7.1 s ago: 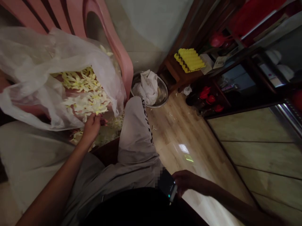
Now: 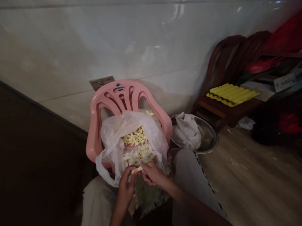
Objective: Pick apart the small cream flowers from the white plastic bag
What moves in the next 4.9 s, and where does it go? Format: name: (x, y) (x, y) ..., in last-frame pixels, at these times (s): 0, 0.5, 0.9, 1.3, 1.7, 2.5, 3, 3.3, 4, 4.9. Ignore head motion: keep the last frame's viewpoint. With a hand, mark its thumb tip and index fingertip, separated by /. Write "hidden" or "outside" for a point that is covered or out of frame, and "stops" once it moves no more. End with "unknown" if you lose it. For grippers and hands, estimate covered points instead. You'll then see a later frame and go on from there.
small cream flower: (137, 169) (128, 179) (136, 179) (142, 176) (144, 174) (138, 173) (130, 171) (131, 171) (133, 172) (140, 175)
left hand: (137, 170)/(138, 171) (130, 173)/(132, 180) unknown
right hand: (140, 161)/(143, 175) (132, 175)/(130, 174) (136, 169)/(140, 175) (137, 170)/(143, 174) unknown

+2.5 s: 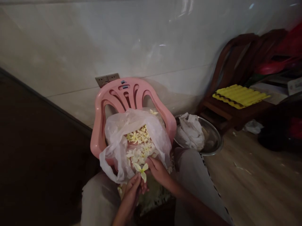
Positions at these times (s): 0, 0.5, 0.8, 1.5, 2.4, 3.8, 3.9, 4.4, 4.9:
small cream flower: (142, 171) (133, 167) (134, 168) (136, 169) (143, 172) (139, 168) stops
left hand: (142, 174)/(145, 181) (136, 168)/(137, 177) (137, 168)/(138, 173) (136, 168)/(138, 170) (143, 173)/(145, 174) (140, 169)/(141, 173) stops
right hand: (147, 159)/(149, 166) (141, 167)/(142, 174) (139, 167)/(141, 173) (141, 168)/(139, 170) (159, 148)/(160, 150) (142, 169)/(143, 172) (142, 169)/(143, 172) (142, 169)/(143, 171) (145, 173)/(145, 174)

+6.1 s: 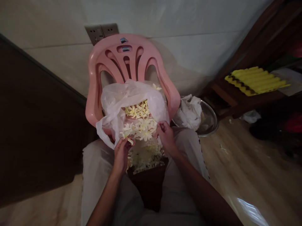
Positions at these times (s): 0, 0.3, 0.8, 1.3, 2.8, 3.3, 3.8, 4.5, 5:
small cream flower: (126, 136) (127, 136) (136, 138) (137, 139) (121, 138) (133, 142) (128, 144) (130, 145) (127, 141)
left hand: (128, 138)/(129, 140) (129, 138)/(130, 140) (136, 141)/(137, 141) (136, 141)/(137, 143) (123, 139)/(127, 140) (134, 139)/(135, 143) (128, 139)/(129, 138) (131, 138)/(132, 143) (129, 141)/(132, 142)
right hand: (157, 125)/(157, 126) (155, 126)/(155, 128) (143, 137)/(144, 139) (150, 128)/(151, 129) (136, 143)/(138, 138) (137, 141)/(139, 139) (129, 153)/(127, 147) (132, 146)/(133, 145) (137, 140)/(138, 143)

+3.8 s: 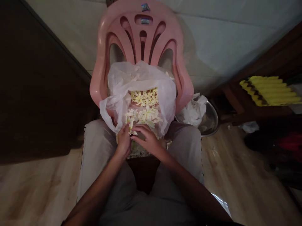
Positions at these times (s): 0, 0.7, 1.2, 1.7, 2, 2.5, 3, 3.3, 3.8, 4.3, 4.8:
small cream flower: (132, 129) (133, 130) (130, 125) (136, 125) (134, 126) (136, 126) (138, 128) (139, 129) (139, 129) (139, 129) (133, 127)
right hand: (132, 138)/(131, 131) (135, 132)/(136, 131) (141, 127)/(141, 129) (141, 127)/(139, 126) (141, 127)/(140, 127) (144, 124)/(144, 125) (145, 123)/(147, 123) (144, 124)/(146, 123) (144, 124)/(145, 122) (144, 127)/(143, 126) (145, 125)/(145, 126)

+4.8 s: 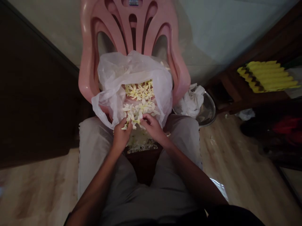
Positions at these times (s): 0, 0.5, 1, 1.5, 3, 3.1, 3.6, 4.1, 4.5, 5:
small cream flower: (128, 122) (124, 121) (124, 123) (133, 121) (135, 120) (134, 120) (136, 119) (135, 117) (137, 117) (132, 117)
left hand: (132, 121)/(134, 122) (129, 118)/(129, 119) (133, 117)/(135, 119) (136, 119)/(136, 124) (137, 119)/(137, 124) (136, 118)/(137, 124) (136, 118)/(137, 123) (137, 119)/(137, 125) (139, 119)/(138, 125) (135, 118)/(136, 124)
right hand: (141, 119)/(141, 120) (153, 112)/(155, 111) (133, 129)/(130, 127) (137, 123)/(135, 122) (157, 109)/(157, 111) (161, 107)/(161, 110) (138, 120)/(137, 127) (138, 123)/(135, 124) (139, 123)/(139, 124) (147, 116)/(148, 116)

